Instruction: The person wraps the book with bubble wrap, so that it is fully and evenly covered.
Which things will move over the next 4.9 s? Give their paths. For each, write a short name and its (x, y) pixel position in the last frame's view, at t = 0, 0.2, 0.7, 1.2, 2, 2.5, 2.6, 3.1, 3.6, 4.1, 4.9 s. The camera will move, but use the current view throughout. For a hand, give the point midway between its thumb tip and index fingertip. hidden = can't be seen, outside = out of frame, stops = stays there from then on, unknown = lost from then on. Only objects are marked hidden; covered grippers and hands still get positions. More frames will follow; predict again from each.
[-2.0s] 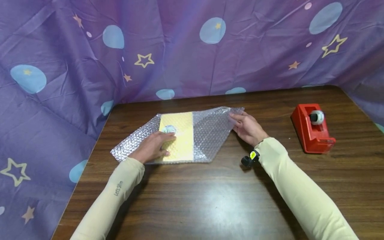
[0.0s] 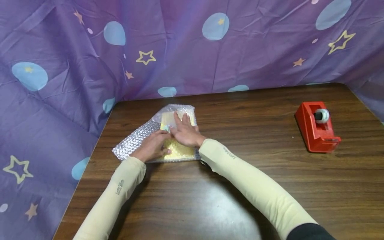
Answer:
left hand: (179, 143) (178, 143) (177, 144) (177, 144) (180, 144) (180, 144) (180, 144) (177, 146) (134, 139) (124, 144) (140, 153)
right hand: (179, 119) (177, 120) (175, 121) (172, 121) (190, 127) (186, 132) (186, 132) (183, 134) unknown

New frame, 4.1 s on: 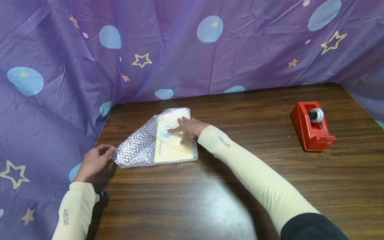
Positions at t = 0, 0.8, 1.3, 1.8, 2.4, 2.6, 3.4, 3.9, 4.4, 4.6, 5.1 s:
clear bubble wrap sheet: (162, 139) (162, 138) (164, 138) (173, 137) (176, 136) stops
left hand: (121, 146) (138, 156) (142, 148) (158, 136) (178, 136) (181, 137) (188, 143) (185, 142) stops

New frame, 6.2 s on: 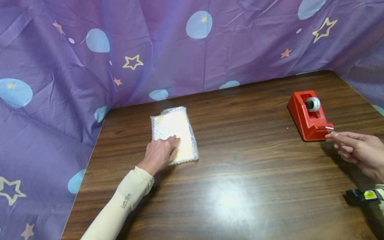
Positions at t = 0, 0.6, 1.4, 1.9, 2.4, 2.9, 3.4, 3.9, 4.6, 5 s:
piece of clear tape: (329, 130) (327, 139) (299, 134) (279, 129) (246, 126) (221, 132) (198, 137) (185, 139) stops
right hand: (330, 135) (326, 142) (302, 137) (285, 135) (252, 132) (228, 135) (205, 135) (189, 137) stops

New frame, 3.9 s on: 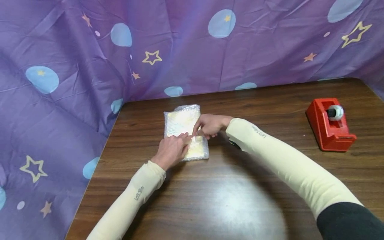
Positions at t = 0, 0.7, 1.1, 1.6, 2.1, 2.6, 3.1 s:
right hand: (201, 136) (201, 137) (201, 136) (204, 134) (206, 133) (211, 132) (211, 133)

